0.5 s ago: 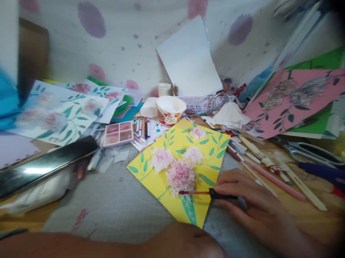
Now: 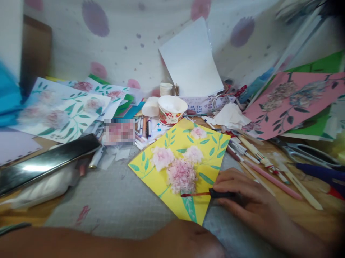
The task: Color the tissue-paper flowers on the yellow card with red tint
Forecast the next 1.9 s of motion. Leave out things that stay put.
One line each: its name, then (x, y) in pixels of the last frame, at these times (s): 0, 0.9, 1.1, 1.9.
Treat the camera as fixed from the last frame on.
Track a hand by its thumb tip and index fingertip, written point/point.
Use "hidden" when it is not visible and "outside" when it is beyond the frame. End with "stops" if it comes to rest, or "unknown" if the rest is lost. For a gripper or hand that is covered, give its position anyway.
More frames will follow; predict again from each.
red tint applicator wand with black handle: (212, 193) (214, 194) (215, 194) (203, 192)
right hand: (221, 197)/(215, 191) (223, 197)/(215, 192) (224, 196)/(216, 193) (210, 196)/(203, 190)

